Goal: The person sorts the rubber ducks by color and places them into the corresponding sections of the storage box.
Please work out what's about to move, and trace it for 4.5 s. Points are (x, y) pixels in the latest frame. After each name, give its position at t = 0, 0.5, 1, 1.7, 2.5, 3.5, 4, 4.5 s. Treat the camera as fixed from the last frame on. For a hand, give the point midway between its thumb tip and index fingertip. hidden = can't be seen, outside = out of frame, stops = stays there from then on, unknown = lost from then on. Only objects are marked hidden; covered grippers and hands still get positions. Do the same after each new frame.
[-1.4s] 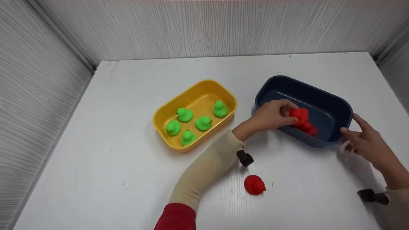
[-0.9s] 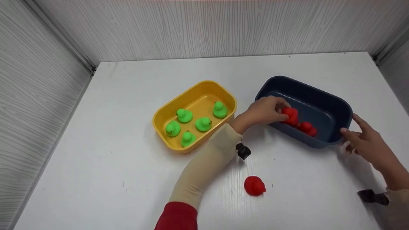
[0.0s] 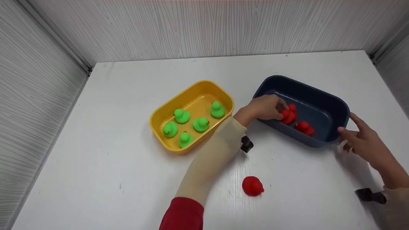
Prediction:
left hand: (282, 111) (282, 112) (282, 114) (285, 110) (286, 113) (272, 150) (262, 171) (260, 182)

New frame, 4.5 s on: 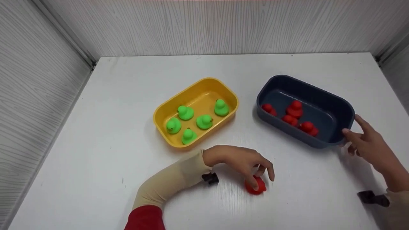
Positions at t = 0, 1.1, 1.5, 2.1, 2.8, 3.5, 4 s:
red rubber duck: (255, 185) (258, 185) (262, 177) (274, 152) (284, 116) (282, 100) (280, 96)
left hand: (261, 181) (258, 184) (262, 176) (273, 149) (285, 112) (284, 96) (282, 93)

